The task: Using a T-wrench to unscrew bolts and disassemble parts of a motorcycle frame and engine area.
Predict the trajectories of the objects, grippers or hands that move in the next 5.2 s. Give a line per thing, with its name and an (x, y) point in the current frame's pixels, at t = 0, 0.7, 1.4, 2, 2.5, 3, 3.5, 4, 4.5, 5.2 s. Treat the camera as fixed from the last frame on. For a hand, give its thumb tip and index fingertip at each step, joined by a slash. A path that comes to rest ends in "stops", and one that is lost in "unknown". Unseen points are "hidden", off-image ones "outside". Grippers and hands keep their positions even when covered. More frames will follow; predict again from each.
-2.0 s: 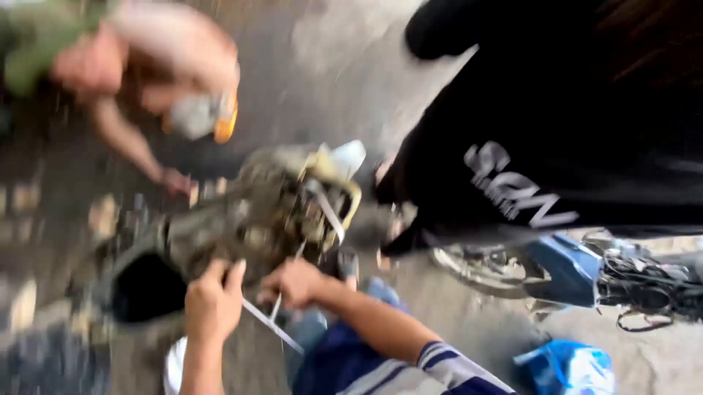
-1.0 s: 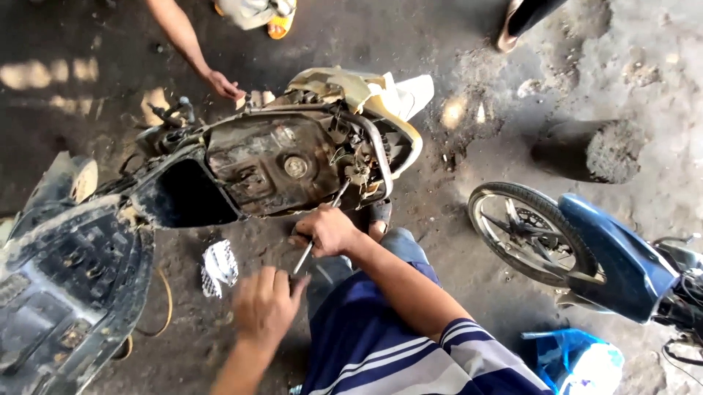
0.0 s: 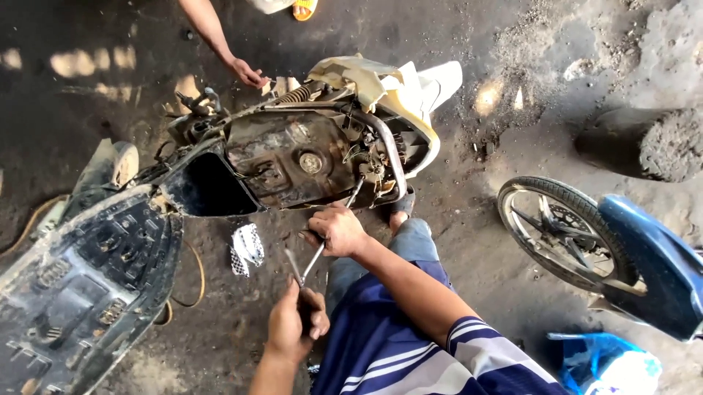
metal T-handle socket wrench: (326, 238) (321, 235) (322, 234) (309, 236) (302, 233) (282, 200) (305, 174) (318, 171) (299, 166) (310, 170)
left hand: (295, 277)/(316, 308) (289, 291)/(278, 270) (301, 270)/(286, 255) (289, 250)/(302, 250) (267, 258)/(280, 256) (250, 236)/(254, 224) (280, 203)/(287, 188) (293, 213)/(298, 207) (251, 162)/(234, 134) (323, 256)/(338, 242)
right hand: (302, 234)/(319, 233) (303, 233)/(320, 232) (318, 223)/(317, 207) (376, 173)/(370, 179) (367, 181)/(355, 182) (341, 177)/(341, 160) (345, 141)/(344, 136) (285, 239)/(313, 173) (337, 153)/(327, 166) (288, 173)/(283, 184)

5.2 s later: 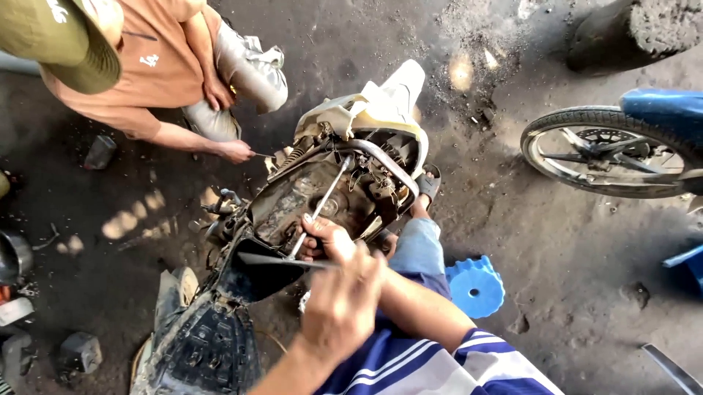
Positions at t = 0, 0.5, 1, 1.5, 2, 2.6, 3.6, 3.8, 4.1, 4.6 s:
metal T-handle socket wrench: (319, 208) (323, 209) (326, 210) (321, 210) (319, 216) (310, 238) (354, 251) (362, 249) (365, 246) (376, 239)
left hand: (358, 275)/(365, 257) (321, 279)/(327, 248) (301, 286)/(280, 241) (299, 284)/(279, 239) (297, 278)/(271, 250) (281, 289)/(288, 282) (334, 291)/(333, 277) (352, 285)/(347, 268) (346, 283)/(352, 261) (370, 276)/(372, 254)
right hand: (306, 222)/(306, 233) (309, 216)/(310, 229) (312, 217)/(312, 231) (306, 218)/(313, 233) (309, 222)/(301, 237) (352, 167)/(345, 166) (378, 208)/(370, 212) (381, 203)/(373, 203) (384, 202)/(380, 203) (370, 323)/(365, 269)

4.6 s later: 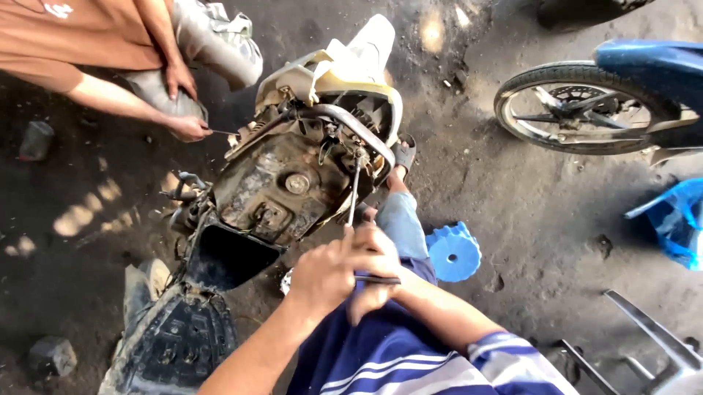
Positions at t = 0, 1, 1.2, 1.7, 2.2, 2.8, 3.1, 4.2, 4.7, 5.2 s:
left hand: (348, 253)/(348, 231) (351, 280)/(323, 257) (368, 262)/(389, 271) (403, 291)/(406, 291) (364, 285)/(345, 268) (361, 297)/(343, 283) (373, 295)/(366, 298) (360, 303)/(362, 300) (361, 307)/(367, 292) (352, 305)/(341, 289)
right hand: (351, 304)/(341, 248) (341, 218)/(360, 238) (336, 218)/(356, 232) (338, 212)/(358, 226) (342, 213)/(347, 229) (334, 213)/(343, 233) (335, 214)/(340, 234) (336, 213)/(347, 229) stops

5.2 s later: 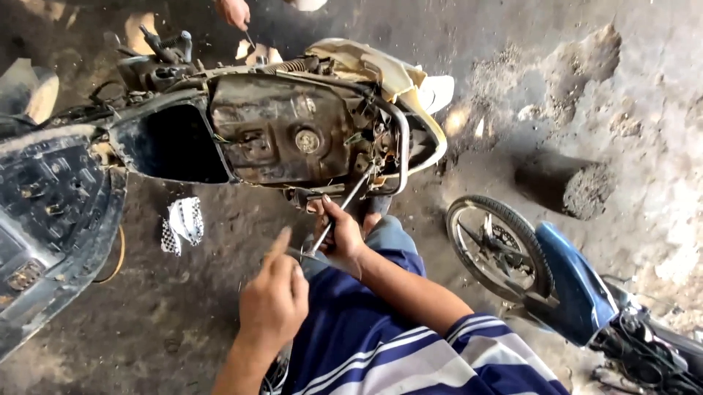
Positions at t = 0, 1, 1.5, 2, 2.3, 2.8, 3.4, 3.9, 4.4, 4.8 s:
metal T-handle socket wrench: (337, 214) (339, 216) (313, 219) (239, 261) (252, 266) (236, 274) (219, 260) (211, 262) (192, 269) (174, 212)
left hand: (308, 282)/(306, 263) (328, 260)/(306, 235) (289, 240)/(309, 241) (186, 311)/(205, 299) (217, 302)/(231, 303) (212, 306)/(228, 306) (199, 289)/(216, 296) (186, 292)/(205, 291) (183, 298)/(195, 319) (182, 237)/(195, 248)
right hand: (324, 198)/(322, 215) (348, 181)/(337, 204) (367, 168)/(361, 161) (373, 218)/(375, 222) (374, 192)/(387, 195) (396, 185)/(400, 199) (406, 187)/(399, 193) (388, 198)/(392, 210) (299, 222)/(299, 222) (251, 199)/(259, 212)

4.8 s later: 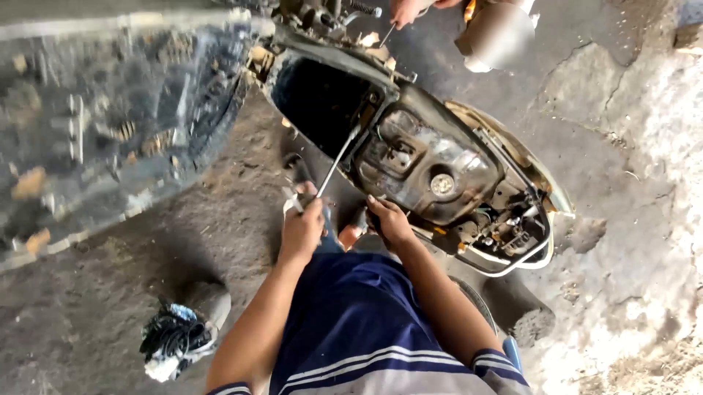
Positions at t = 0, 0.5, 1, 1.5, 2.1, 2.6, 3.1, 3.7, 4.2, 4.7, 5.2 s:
metal T-handle socket wrench: (331, 173) (333, 140) (334, 127) (338, 114) (346, 108) (335, 109) (329, 124) (328, 118) (330, 117) (334, 112) (333, 120)
left hand: (324, 199)/(324, 215) (325, 145)/(323, 136) (316, 130)/(322, 120) (327, 137)/(322, 132) (338, 116)/(328, 106) (320, 122)/(318, 87) (316, 106)/(317, 127) (306, 115)/(306, 143) (304, 100)/(310, 139) (307, 109)/(316, 148) (309, 132)/(293, 145)
right hand: (369, 195)/(368, 209) (351, 125)/(343, 128) (354, 115)/(345, 116) (321, 160)/(346, 121) (285, 107)/(295, 106) (331, 111)/(321, 120) (324, 115)/(317, 126) (329, 106)/(320, 119) (332, 106)/(322, 117) (335, 102)/(325, 112) (333, 110)/(323, 120)

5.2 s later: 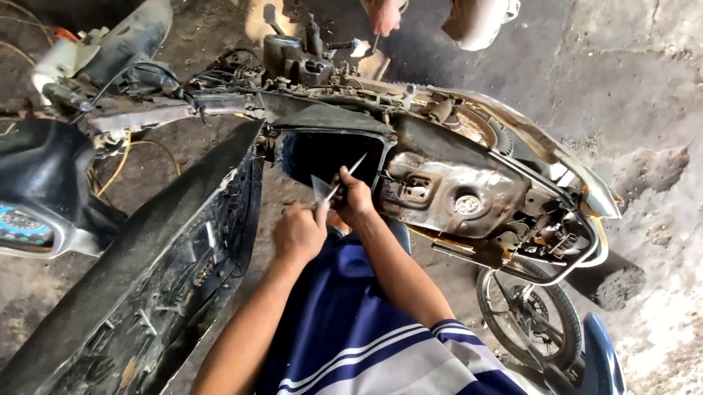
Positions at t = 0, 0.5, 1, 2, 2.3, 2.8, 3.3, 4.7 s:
metal T-handle socket wrench: (344, 179) (342, 181) (342, 178) (336, 176) (325, 183) (323, 189) (313, 201) (331, 214)
left hand: (325, 205)/(314, 218) (328, 194)/(349, 223) (328, 234)/(332, 237) (324, 210)/(299, 183) (305, 188)/(315, 204) (304, 200)/(313, 212) (289, 223)/(299, 242) (318, 237)/(320, 226)
right hand: (342, 165)/(336, 177) (343, 163)/(336, 175) (344, 158)/(338, 172) (360, 154)/(343, 161) (367, 150)/(356, 154) (374, 146)/(364, 148) (375, 151)/(366, 158) (353, 191)/(353, 199)

